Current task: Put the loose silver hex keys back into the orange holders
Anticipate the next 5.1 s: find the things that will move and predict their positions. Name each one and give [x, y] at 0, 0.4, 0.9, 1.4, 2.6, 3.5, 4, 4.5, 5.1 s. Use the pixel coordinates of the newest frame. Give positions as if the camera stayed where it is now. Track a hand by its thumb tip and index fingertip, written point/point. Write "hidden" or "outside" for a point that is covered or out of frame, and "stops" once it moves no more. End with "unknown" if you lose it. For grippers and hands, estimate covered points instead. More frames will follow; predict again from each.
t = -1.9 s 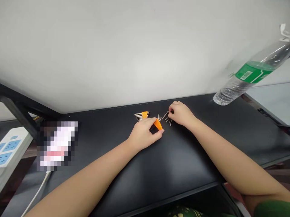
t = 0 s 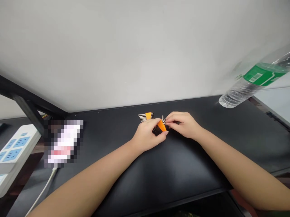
thin silver hex key: hidden [173, 120] [173, 120] [173, 120] [173, 119] [168, 123] [167, 127] [166, 126] hidden
right hand: [168, 123]/[165, 126] [179, 113]/[177, 114] [181, 116]/[180, 117] [176, 117]/[177, 117] [177, 117]/[175, 118] [173, 122]/[171, 125] [179, 125]/[173, 129] [169, 126]/[166, 129] [178, 118]/[176, 119]

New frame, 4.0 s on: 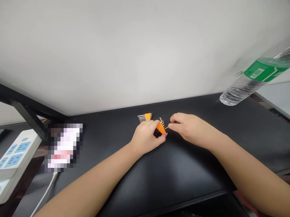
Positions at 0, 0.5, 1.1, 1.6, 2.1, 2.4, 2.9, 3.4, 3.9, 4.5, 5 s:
orange hex key holder: [161, 128] [160, 126] [161, 127] [161, 127] [160, 124] [159, 123] stops
small silver hex key: hidden hidden [174, 123] [179, 124] [169, 123] [169, 122] [165, 124] hidden hidden hidden hidden
tiny silver hex key: hidden hidden hidden [173, 126] [173, 126] [173, 126] [173, 126] [173, 126] [174, 127] [167, 123] [166, 125]
left hand: [164, 133]/[161, 129] [165, 132]/[162, 125] [165, 132]/[161, 126] [165, 132]/[161, 127] [163, 129]/[160, 121] [163, 128]/[159, 120] [159, 128]/[160, 119] [162, 127]/[158, 118] [162, 127]/[158, 119] [161, 128]/[158, 117] [162, 128]/[159, 117]
right hand: [178, 125]/[173, 130] [169, 126]/[166, 129] [178, 118]/[176, 119] [182, 119]/[182, 119] [171, 118]/[171, 117] [171, 118]/[172, 117] [167, 118]/[169, 119] [168, 122]/[168, 119] [181, 126]/[180, 130] [168, 121]/[169, 118] [170, 124]/[167, 126]

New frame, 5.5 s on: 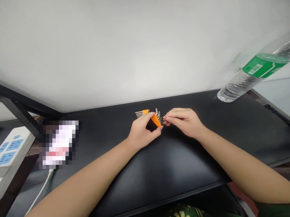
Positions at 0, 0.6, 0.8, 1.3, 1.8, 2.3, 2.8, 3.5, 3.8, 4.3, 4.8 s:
orange hex key holder: [156, 121] [156, 121] [156, 120] [159, 123] [182, 106] [184, 106] [187, 106] stops
orange hex key holder: [145, 112] [145, 112] [145, 112] [145, 112] [146, 114] [153, 117] [158, 121] [160, 122] [159, 122] [160, 124] [156, 121]
bunch of silver hex keys: [139, 113] [139, 113] [139, 113] [139, 113] [145, 117] [150, 120] [154, 124] [156, 127] [156, 125] [164, 119] [169, 121]
left hand: [159, 126]/[157, 115] [160, 127]/[158, 116] [161, 126]/[159, 116] [163, 127]/[164, 120] [145, 120]/[147, 105] [153, 122]/[154, 111] [159, 126]/[160, 115] [163, 127]/[159, 118] [165, 127]/[160, 118] [163, 129]/[158, 125] [159, 126]/[155, 119]
right hand: [168, 119]/[164, 122] [167, 122]/[160, 121] [165, 123]/[157, 121] [162, 125]/[157, 125] [180, 104]/[182, 107] [171, 107]/[168, 104] [159, 112]/[162, 122] [158, 111]/[161, 124] [160, 109]/[164, 122] [162, 107]/[169, 123] [167, 117]/[180, 124]

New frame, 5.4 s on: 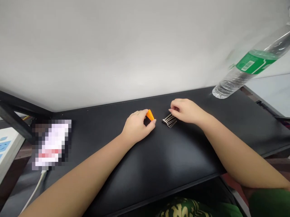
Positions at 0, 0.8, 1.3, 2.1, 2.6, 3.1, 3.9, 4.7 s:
orange hex key holder: [150, 115] [150, 116] [151, 117] [152, 118] [156, 123] [158, 126] [154, 120] [151, 116]
large silver hex key: [167, 118] [164, 120] [162, 122] [162, 110] [164, 113] [162, 119] [152, 113] [148, 110]
left hand: [153, 121]/[150, 114] [152, 122]/[151, 112] [153, 123]/[152, 116] [155, 125]/[154, 117] [158, 129]/[158, 120] [160, 134]/[162, 123] [156, 125]/[157, 116] [153, 122]/[152, 111]
right hand: [171, 110]/[174, 113] [167, 117]/[165, 120] [161, 124]/[162, 123] [168, 103]/[168, 108] [168, 105]/[169, 111] [163, 112]/[166, 113] [167, 115]/[164, 115] [162, 126]/[165, 128]

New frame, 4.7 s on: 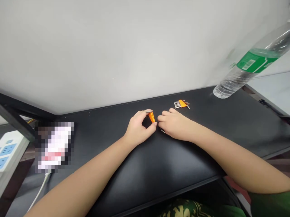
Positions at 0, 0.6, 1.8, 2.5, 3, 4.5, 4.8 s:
orange hex key holder: [152, 118] [150, 118] [156, 123] [156, 126] [152, 119] [154, 122] [154, 122]
large silver hex key: [149, 111] [148, 111] [153, 115] [153, 117] [150, 112] [151, 115] [151, 114]
silver hex key: hidden hidden hidden hidden [169, 124] [156, 118] [156, 118]
left hand: [154, 123]/[153, 113] [153, 122]/[152, 112] [158, 128]/[159, 120] [158, 129]/[157, 125] [155, 124]/[154, 117] [157, 126]/[155, 122] [157, 126]/[155, 119]
right hand: [163, 127]/[166, 129] [163, 114]/[163, 112] [161, 119]/[155, 119] [159, 121]/[158, 122] [173, 123]/[170, 126] [158, 118]/[154, 119] [160, 120]/[157, 122]

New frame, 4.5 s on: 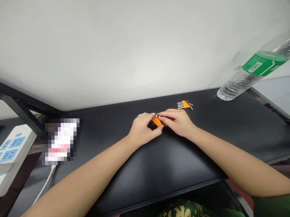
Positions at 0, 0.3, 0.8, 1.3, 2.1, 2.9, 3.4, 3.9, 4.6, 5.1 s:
thin silver hex key: hidden hidden hidden hidden hidden [168, 124] [172, 124] [165, 121] [165, 117] [162, 118]
left hand: [160, 125]/[158, 121] [160, 125]/[159, 117] [160, 126]/[159, 122] [160, 126]/[159, 116] [160, 125]/[158, 114] [160, 125]/[158, 115] [160, 125]/[159, 115] [159, 125]/[158, 114] [161, 126]/[162, 117] [161, 126]/[161, 119]
right hand: [162, 117]/[157, 118] [163, 119]/[160, 120] [165, 120]/[161, 121] [174, 118]/[172, 119] [177, 127]/[175, 127] [172, 122]/[171, 123] [177, 117]/[177, 119] [170, 123]/[168, 123] [167, 115]/[165, 115] [162, 118]/[162, 120]

